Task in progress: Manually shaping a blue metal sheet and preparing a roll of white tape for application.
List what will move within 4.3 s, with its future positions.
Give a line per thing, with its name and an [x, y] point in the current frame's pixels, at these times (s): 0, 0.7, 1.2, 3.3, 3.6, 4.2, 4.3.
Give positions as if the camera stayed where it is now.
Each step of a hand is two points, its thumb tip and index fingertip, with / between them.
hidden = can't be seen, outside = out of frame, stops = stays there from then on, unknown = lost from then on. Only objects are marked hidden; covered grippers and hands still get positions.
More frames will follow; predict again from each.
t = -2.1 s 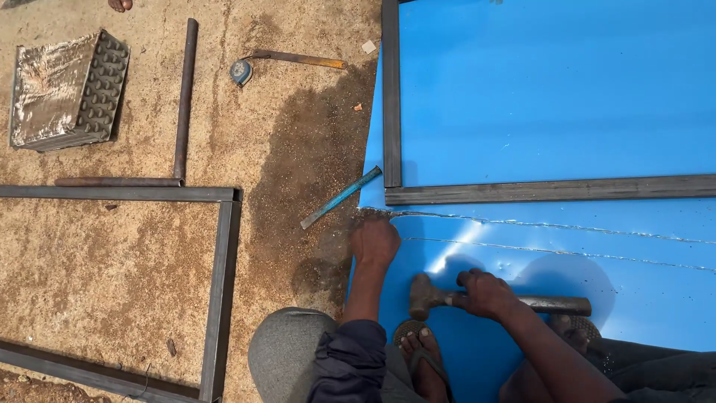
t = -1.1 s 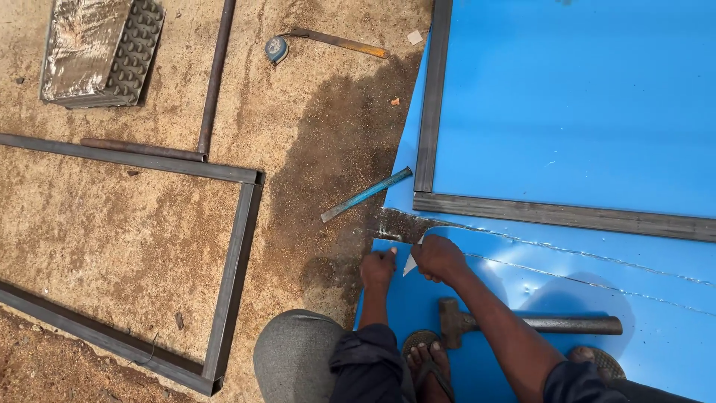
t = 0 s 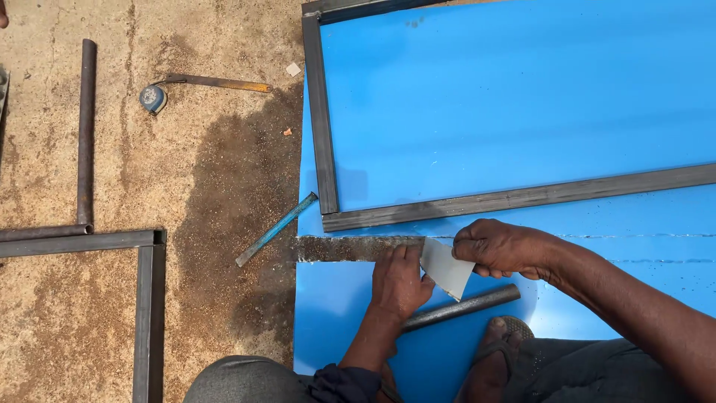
steel hammer: [453, 310] [453, 310] [453, 310] hidden [546, 296] [570, 307] [574, 312]
blue and white sheet metal strip: [459, 263] [503, 252] [500, 258] [487, 231] [518, 212] [574, 236] [587, 248]
left hand: [427, 273]/[418, 250] [482, 251]/[467, 247] [493, 243]/[480, 251] [466, 213]/[456, 232] [500, 202]/[488, 226] [568, 206]/[542, 225] [590, 216]/[557, 235]
right hand: [451, 246]/[463, 267] [498, 224]/[512, 253] [510, 216]/[523, 250] unknown

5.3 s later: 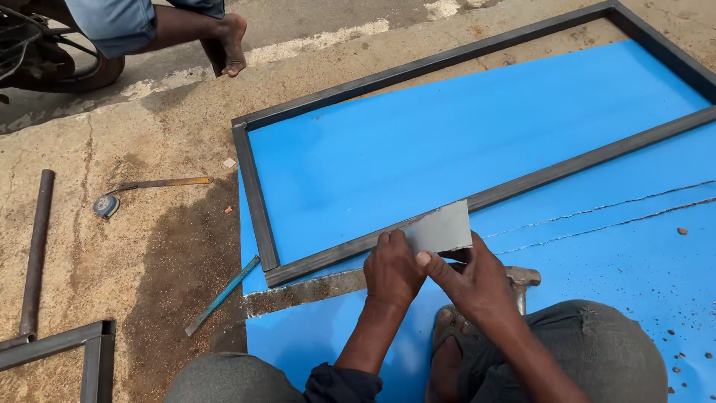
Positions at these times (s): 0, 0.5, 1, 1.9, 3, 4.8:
blue and white sheet metal strip: [442, 229] [388, 232] [399, 197] [605, 136] [618, 90] hidden
left hand: [420, 251]/[403, 244] [353, 232]/[364, 207] [376, 216]/[375, 225] [342, 287]/[339, 267] [610, 50]/[593, 50] unknown
right hand: [428, 254]/[450, 236] [413, 249]/[410, 247] [403, 294]/[405, 302] [617, 202]/[594, 218] [594, 137]/[589, 156] unknown

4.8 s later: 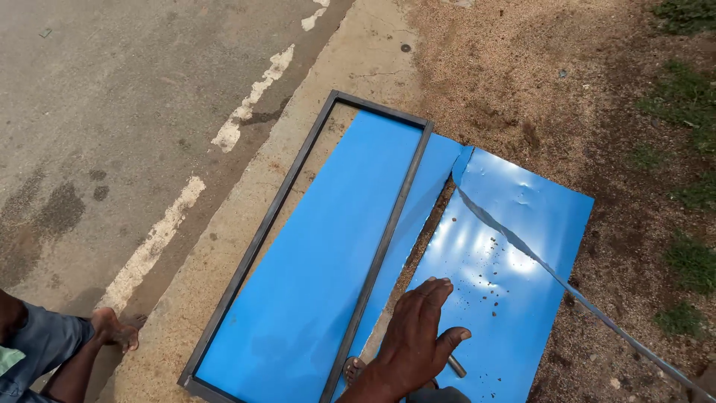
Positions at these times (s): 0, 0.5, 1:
left hand: [465, 332]/[446, 285] [535, 348]/[541, 313] [680, 204]/[663, 198]

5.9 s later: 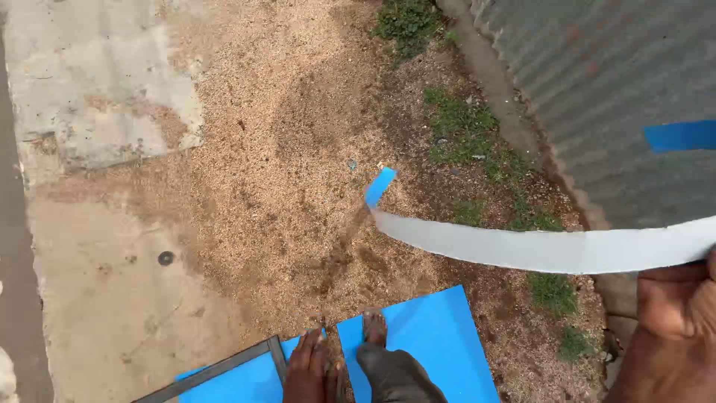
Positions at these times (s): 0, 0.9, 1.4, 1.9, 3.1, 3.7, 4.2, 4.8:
blue and white sheet metal strip: [548, 251] outside outside outside outside outside outside outside
right hand: outside/[715, 210] outside outside unknown

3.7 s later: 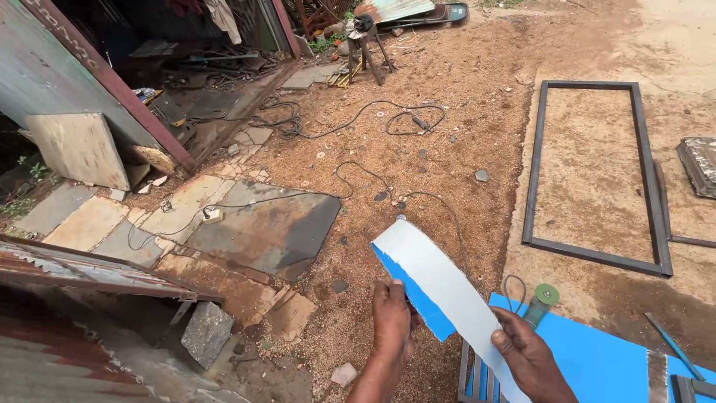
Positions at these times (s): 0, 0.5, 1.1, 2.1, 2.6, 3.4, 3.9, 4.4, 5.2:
blue and white sheet metal strip: [436, 274] [445, 296] [467, 294] [474, 327] [485, 322] [496, 334] [474, 334] [503, 331] [473, 330]
left hand: [397, 280]/[405, 284] [432, 300]/[438, 308] [453, 329]/[452, 333] [431, 297]/[445, 305] [474, 333]/[465, 329] [488, 344]/[470, 323] [458, 305]/[460, 309] [488, 346]/[467, 312] [464, 300]/[462, 297]
right hand: [498, 332]/[491, 311] [480, 327]/[469, 313] [494, 315]/[487, 301] [494, 350]/[488, 342] [496, 310]/[491, 309] [509, 311]/[505, 315] [495, 350]/[498, 322] [509, 319]/[508, 322] [477, 360]/[485, 353]

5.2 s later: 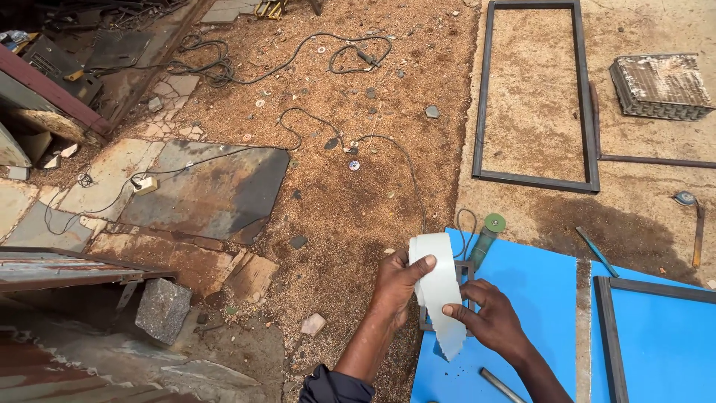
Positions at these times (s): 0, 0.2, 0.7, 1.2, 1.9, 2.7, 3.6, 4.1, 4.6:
blue and white sheet metal strip: [439, 285] [457, 287] [439, 291] [458, 292] [433, 303] [417, 298] [423, 307] [444, 300] [432, 302]
left hand: [429, 259]/[426, 254] [442, 292]/[416, 263] [434, 292]/[429, 293] [450, 316]/[424, 280] [423, 265]/[424, 266] [409, 267]/[410, 265] [413, 258]/[420, 264] [410, 258]/[422, 264] [425, 293]/[427, 289]
right hand: [443, 312]/[450, 304] [460, 285]/[462, 286] [468, 290]/[469, 254] [462, 287]/[461, 285] [436, 313]/[446, 305] [458, 300]/[459, 277] [437, 325]/[438, 326] [448, 311]/[446, 299] [449, 278]/[455, 272]

